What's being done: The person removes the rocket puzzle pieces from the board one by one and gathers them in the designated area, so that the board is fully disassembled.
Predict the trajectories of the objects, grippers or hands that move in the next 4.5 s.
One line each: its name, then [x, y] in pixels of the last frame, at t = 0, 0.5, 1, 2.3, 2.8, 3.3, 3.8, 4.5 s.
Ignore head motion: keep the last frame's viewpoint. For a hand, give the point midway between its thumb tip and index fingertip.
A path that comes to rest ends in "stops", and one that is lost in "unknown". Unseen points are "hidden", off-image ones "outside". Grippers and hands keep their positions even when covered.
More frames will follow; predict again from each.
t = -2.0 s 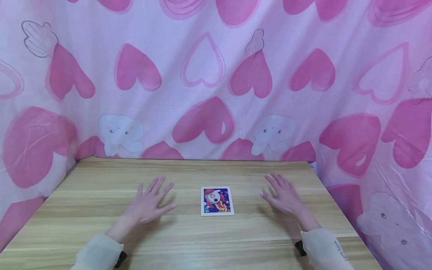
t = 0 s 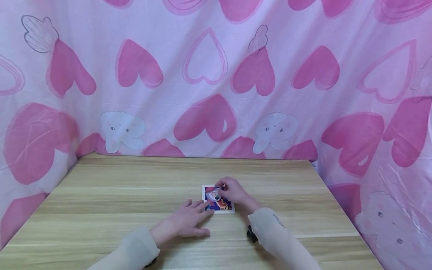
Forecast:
red and white puzzle piece: [209, 190] [209, 190] [209, 190] [209, 189] [210, 189] [210, 188] [212, 187] [221, 189]
right hand: [217, 191] [209, 191] [208, 192] [208, 193] [209, 191] [208, 189] [211, 186] [219, 188]

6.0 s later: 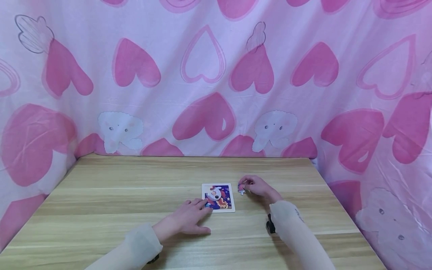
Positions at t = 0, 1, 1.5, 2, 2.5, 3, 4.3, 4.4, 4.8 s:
right hand: [243, 187] [237, 187] [224, 190] [217, 191] stops

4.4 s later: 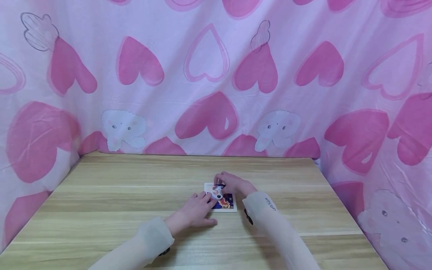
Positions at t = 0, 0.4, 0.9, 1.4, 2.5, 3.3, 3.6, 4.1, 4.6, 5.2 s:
white and blue puzzle piece: [219, 188] [219, 188] [220, 187] [223, 187] [242, 189] [258, 188] stops
right hand: [218, 191] [218, 189] [219, 186] [224, 187] [246, 190] [261, 188] [260, 188] [260, 188] [259, 187] [245, 192]

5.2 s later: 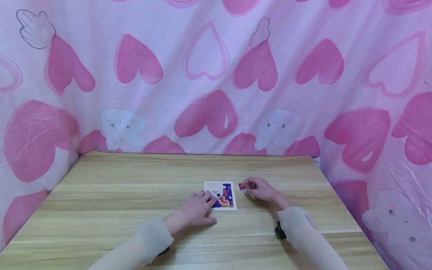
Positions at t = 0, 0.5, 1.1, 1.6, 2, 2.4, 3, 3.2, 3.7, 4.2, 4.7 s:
dark blue puzzle piece: [227, 187] [227, 187] [227, 187] [227, 187] [227, 187] [227, 186] [227, 186] [227, 186] [228, 185] [238, 186] [251, 184]
right hand: [245, 191] [236, 192] [226, 190] [226, 191] [225, 191] [225, 190] [227, 186] [227, 186] [229, 185] [240, 186] [254, 184]

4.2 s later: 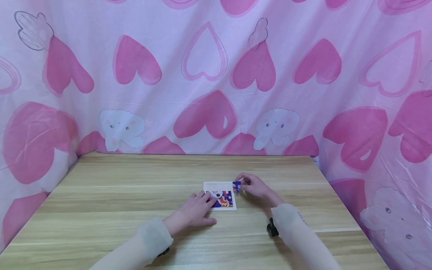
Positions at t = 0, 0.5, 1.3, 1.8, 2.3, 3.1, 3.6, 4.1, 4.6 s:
dark blue puzzle piece: [237, 185] [250, 184] [269, 185] stops
right hand: [239, 186] [253, 184] [272, 185] [275, 185] [275, 186] [260, 183] [241, 187] [223, 189] [217, 191]

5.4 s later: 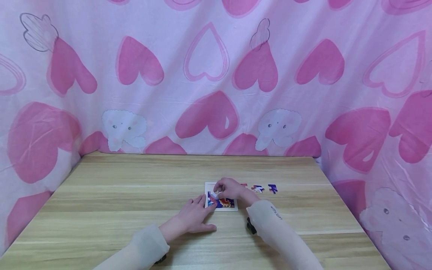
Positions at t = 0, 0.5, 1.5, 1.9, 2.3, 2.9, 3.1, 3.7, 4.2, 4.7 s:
white and purple puzzle piece: [213, 195] [214, 194] [218, 191] [233, 193] [244, 197] [247, 201] stops
right hand: [216, 196] [216, 195] [222, 190] [237, 193] [248, 197] [252, 201] [251, 200] [236, 194] [222, 194] [221, 194]

